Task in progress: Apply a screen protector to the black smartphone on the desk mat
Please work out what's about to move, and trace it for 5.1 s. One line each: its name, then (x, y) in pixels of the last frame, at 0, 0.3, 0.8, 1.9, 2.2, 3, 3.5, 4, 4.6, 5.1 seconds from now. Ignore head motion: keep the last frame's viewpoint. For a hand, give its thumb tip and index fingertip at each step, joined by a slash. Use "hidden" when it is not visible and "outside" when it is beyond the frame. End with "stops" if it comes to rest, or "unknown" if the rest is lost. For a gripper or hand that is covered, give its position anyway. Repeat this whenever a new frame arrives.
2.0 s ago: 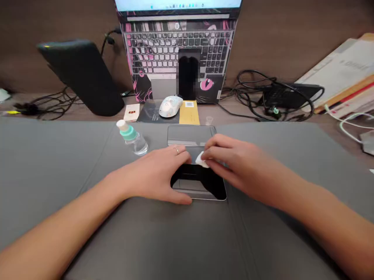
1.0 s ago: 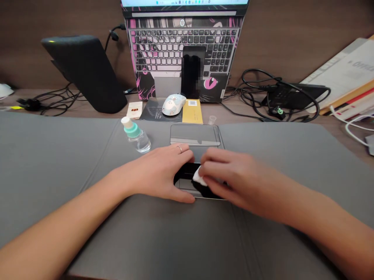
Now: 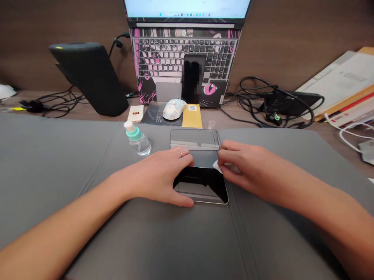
crumpled white tissue: (217, 166) (196, 177) (198, 171) (167, 225) (181, 167) (156, 214) (159, 197) (198, 170) (176, 187) (205, 154)
left hand: (190, 203)/(189, 173) (197, 206)/(190, 178) (181, 140)/(191, 155) (188, 145)/(195, 149) (183, 134)/(194, 143) (183, 132)/(195, 145) (186, 126)/(195, 143) (186, 129)/(195, 145) (187, 131)/(195, 146) (196, 155)/(198, 151)
right hand: (223, 164)/(228, 171) (202, 178)/(201, 185) (205, 171)/(204, 178) (182, 223)/(174, 230) (196, 168)/(186, 168) (175, 222)/(156, 222) (182, 195)/(165, 194) (206, 170)/(203, 175) (193, 195)/(188, 204) (213, 157)/(212, 162)

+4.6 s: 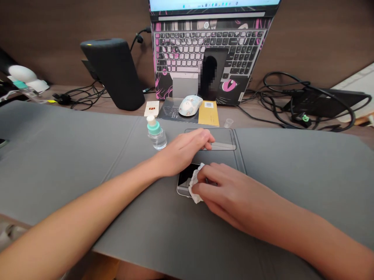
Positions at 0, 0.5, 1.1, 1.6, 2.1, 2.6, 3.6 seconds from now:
crumpled white tissue: (196, 184) (227, 154) (202, 138) (200, 141) (209, 140) (247, 145) (247, 145)
clear glass screen protector: (214, 139) (214, 139) (218, 139) (219, 140) (233, 135) (258, 117) (220, 140)
left hand: (208, 130)/(213, 146) (215, 155)/(216, 150) (184, 145)/(192, 146) (187, 149)/(193, 148) (194, 147)/(199, 144) (199, 146)/(206, 142) (230, 172)/(226, 123)
right hand: (211, 194)/(204, 202) (234, 158)/(231, 163) (226, 149)/(228, 122) (226, 144)/(232, 138) (254, 117)/(250, 133) (303, 89)/(287, 117) (227, 189)/(220, 123)

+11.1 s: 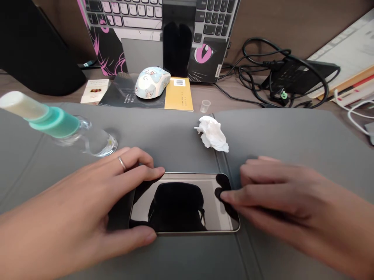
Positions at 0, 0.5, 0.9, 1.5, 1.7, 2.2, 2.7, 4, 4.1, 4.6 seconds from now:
right hand: (238, 208)/(231, 223) (226, 208)/(225, 223) (157, 199)/(164, 213) (173, 195)/(179, 211) (142, 202)/(156, 217) (149, 206)/(149, 217) (198, 198)/(207, 218) (201, 193)/(206, 212) (181, 197)/(186, 214) (156, 194)/(159, 210)

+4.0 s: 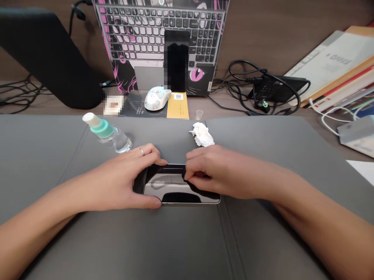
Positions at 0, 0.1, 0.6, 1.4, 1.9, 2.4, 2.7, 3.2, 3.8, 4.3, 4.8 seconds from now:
left hand: (160, 199)/(165, 168) (160, 198)/(161, 170) (161, 200)/(151, 172) (160, 199)/(149, 172) (160, 199)/(147, 173) (159, 198)/(150, 173) (159, 197)/(148, 173) (159, 198)/(159, 170) (160, 200)/(160, 169) (161, 200)/(161, 171) (158, 196)/(150, 173)
right hand: (194, 177)/(198, 189) (180, 179)/(184, 190) (163, 177)/(165, 188) (157, 178)/(156, 188) (155, 181)/(159, 188) (155, 180)/(154, 186) (156, 181)/(157, 186) (162, 196)/(161, 205) (169, 195)/(176, 209) (166, 181)/(181, 194) (161, 176)/(163, 186)

